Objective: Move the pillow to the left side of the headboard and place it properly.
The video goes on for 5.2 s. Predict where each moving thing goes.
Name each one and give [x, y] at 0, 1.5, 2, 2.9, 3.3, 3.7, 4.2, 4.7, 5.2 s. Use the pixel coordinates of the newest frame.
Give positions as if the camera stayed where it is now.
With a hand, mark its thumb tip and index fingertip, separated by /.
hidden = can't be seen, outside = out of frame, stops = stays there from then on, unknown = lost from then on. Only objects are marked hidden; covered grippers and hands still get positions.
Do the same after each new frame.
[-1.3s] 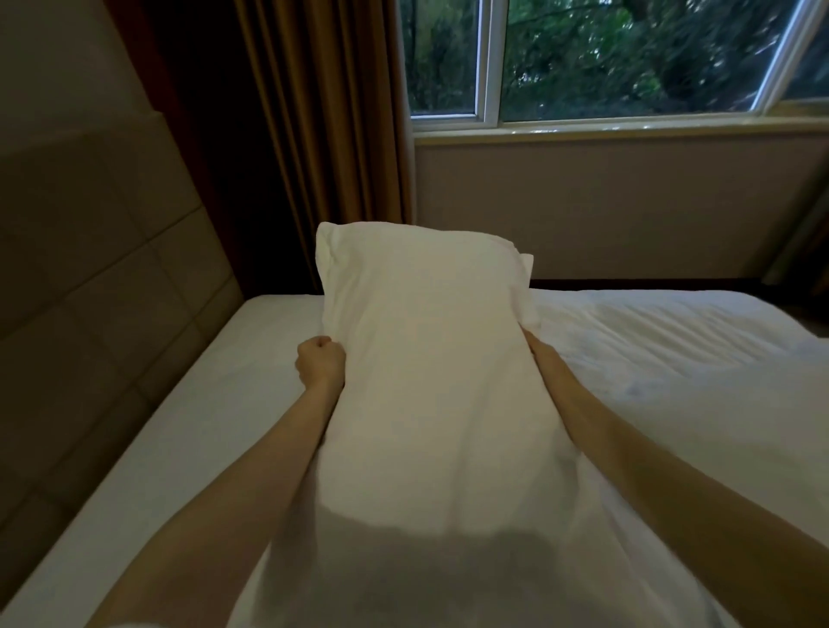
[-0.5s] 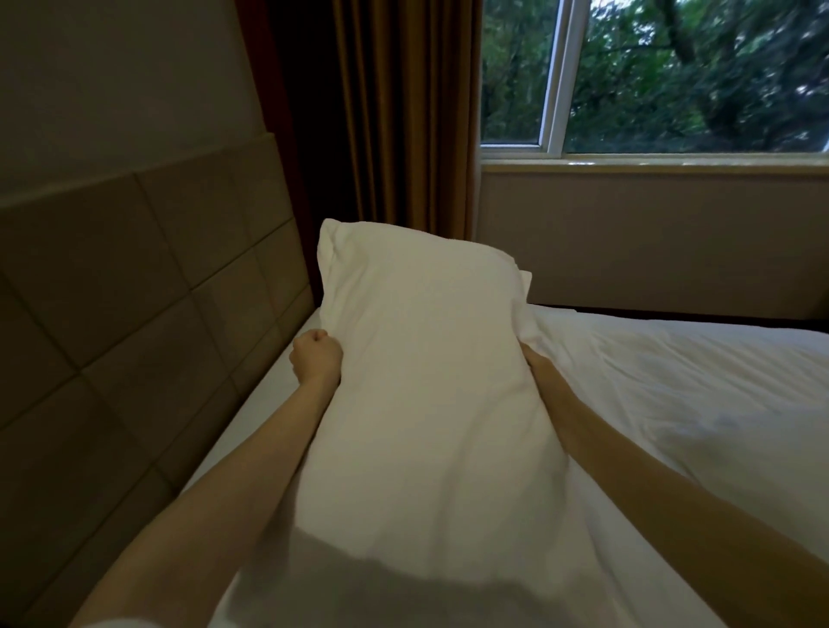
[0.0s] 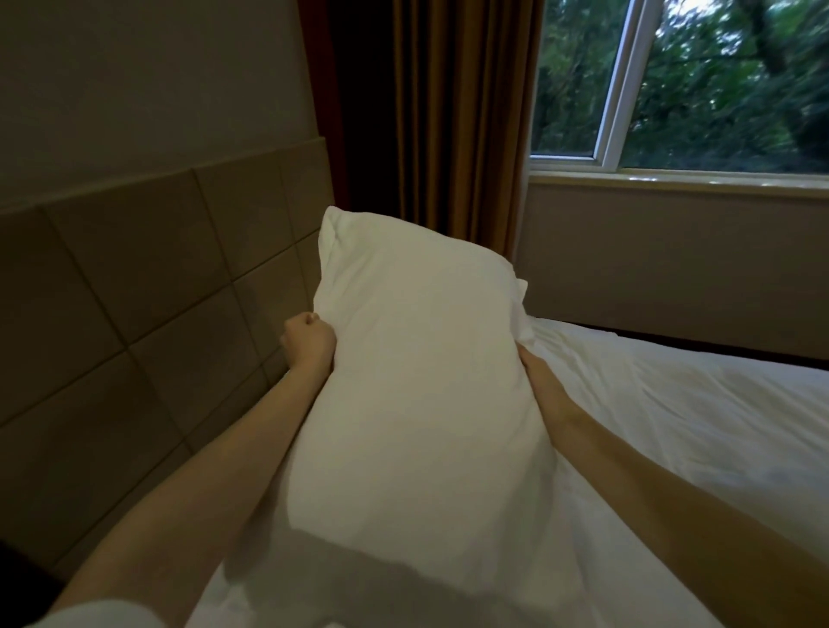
white pillow: [417, 395] [355, 351] [360, 311] [355, 327] [354, 329] [354, 328] [349, 321] [357, 313] [357, 313]
left hand: [310, 328]/[324, 333] [282, 257]/[290, 259] [315, 221]/[319, 225] [305, 277]/[299, 288] [295, 289]/[293, 288] [329, 290]/[324, 284] [291, 291]/[290, 296] [304, 265]/[307, 272] [304, 266]/[313, 271]
right hand: [506, 354]/[493, 356] [373, 284]/[383, 299] [380, 279]/[376, 282] [358, 310]/[375, 316] [349, 329]/[364, 330] [362, 333]/[364, 339] [358, 314]/[360, 321] [374, 284]/[374, 291] [378, 279]/[379, 285]

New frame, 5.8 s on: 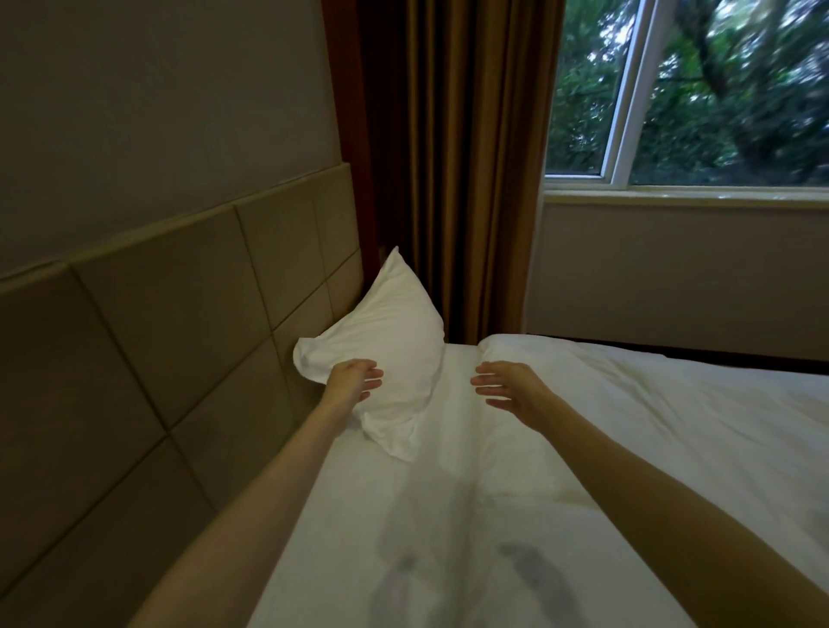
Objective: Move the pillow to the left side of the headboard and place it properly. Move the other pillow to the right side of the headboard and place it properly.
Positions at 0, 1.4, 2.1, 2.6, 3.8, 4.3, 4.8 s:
left hand: [369, 365]/[378, 368] [640, 560]/[647, 558] outside outside outside outside outside
right hand: [483, 370]/[476, 374] outside outside outside outside outside outside

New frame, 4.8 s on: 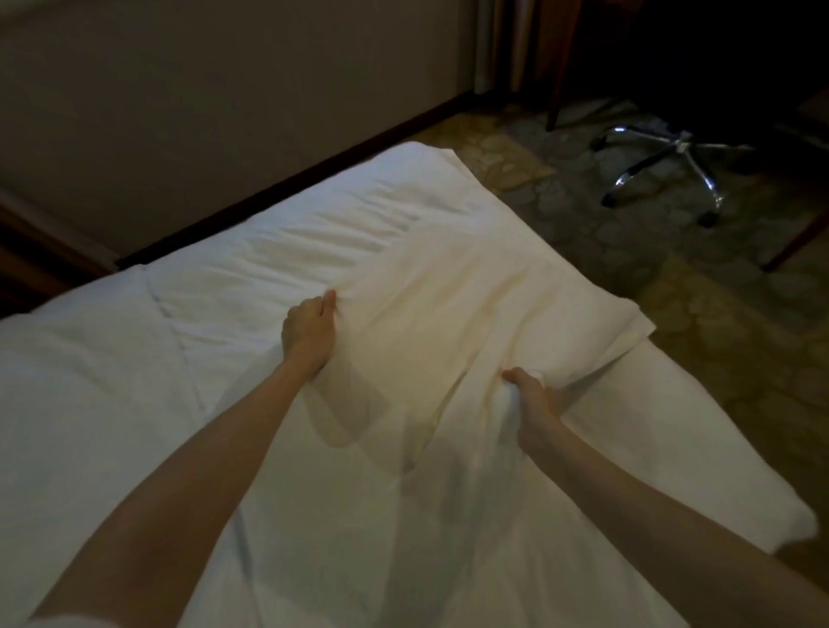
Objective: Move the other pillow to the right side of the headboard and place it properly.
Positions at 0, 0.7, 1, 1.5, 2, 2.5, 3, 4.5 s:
white pillow: [427, 375] [200, 509] outside outside outside outside outside outside
left hand: [326, 290]/[327, 315] outside outside outside unknown
right hand: [502, 370]/[520, 383] [300, 465]/[367, 431] outside/[193, 550] outside outside outside outside outside

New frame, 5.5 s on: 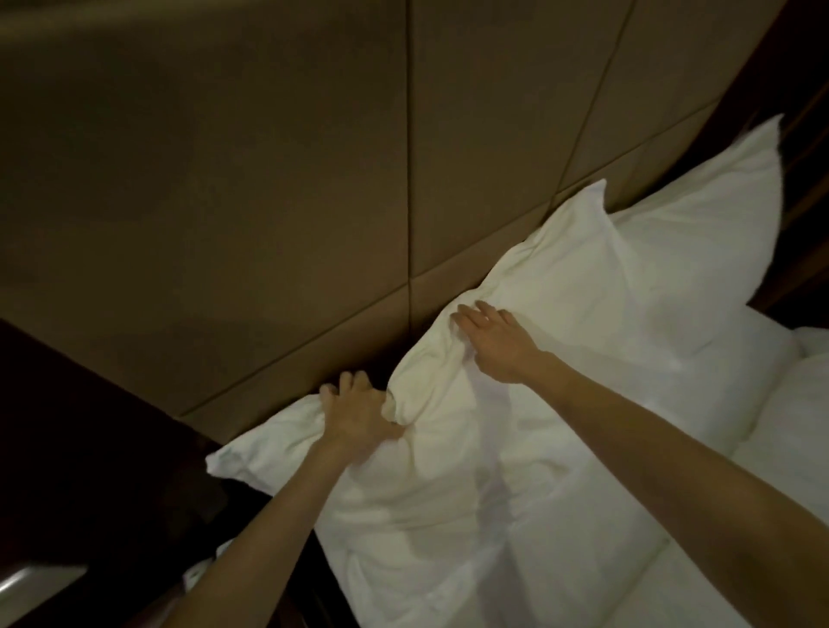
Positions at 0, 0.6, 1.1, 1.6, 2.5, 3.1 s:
white pillow: [473, 414] [479, 442] [452, 416] [454, 404] [440, 408] [405, 435]
left hand: [402, 427]/[376, 411] [441, 451]/[419, 434] [370, 368]/[346, 390] [345, 351]/[336, 368] [315, 401]/[292, 397] [271, 386]/[269, 391]
right hand: [482, 348]/[455, 312] [573, 320]/[559, 300] [552, 282]/[527, 262] [557, 268]/[549, 258] [529, 356]/[528, 317] [508, 419]/[517, 379]

